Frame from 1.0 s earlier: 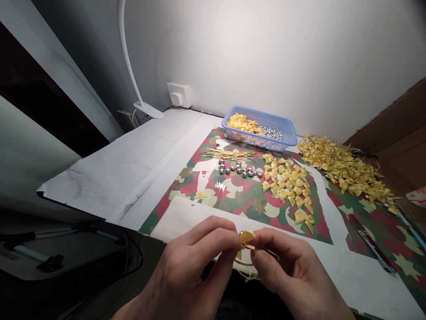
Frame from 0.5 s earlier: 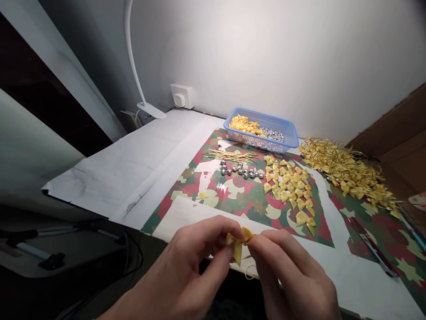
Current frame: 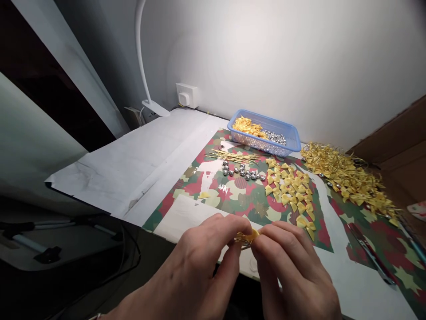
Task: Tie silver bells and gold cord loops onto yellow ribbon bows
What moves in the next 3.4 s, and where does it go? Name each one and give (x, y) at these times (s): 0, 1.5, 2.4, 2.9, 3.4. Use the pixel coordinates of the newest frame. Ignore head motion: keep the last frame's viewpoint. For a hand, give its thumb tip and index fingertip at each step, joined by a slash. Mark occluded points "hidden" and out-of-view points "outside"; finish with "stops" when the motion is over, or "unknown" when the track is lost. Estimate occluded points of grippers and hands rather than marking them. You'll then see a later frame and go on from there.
left hand: (234, 248)/(249, 232) (232, 243)/(245, 252) (245, 244)/(252, 258) (245, 242)/(248, 254) (240, 246)/(247, 270)
right hand: (266, 252)/(253, 245) (268, 250)/(255, 255) (269, 254)/(258, 253) (308, 239)/(300, 236) unknown

